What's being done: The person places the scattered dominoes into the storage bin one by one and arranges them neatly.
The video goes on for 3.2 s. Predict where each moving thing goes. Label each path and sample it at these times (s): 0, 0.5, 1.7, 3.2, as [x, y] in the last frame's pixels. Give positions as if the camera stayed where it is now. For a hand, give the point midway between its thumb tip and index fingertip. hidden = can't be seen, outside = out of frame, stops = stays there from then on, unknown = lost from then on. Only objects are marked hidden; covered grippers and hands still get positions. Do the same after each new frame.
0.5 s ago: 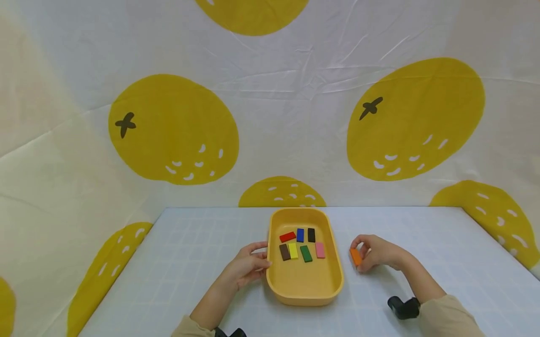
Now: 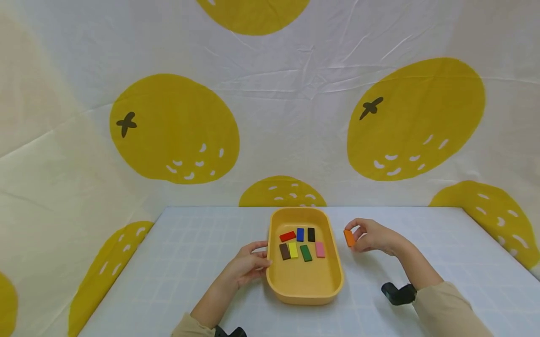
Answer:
orange domino: [349, 238] [339, 232] [318, 227] [286, 255]
right hand: [350, 243] [338, 237] [316, 233] [286, 260]

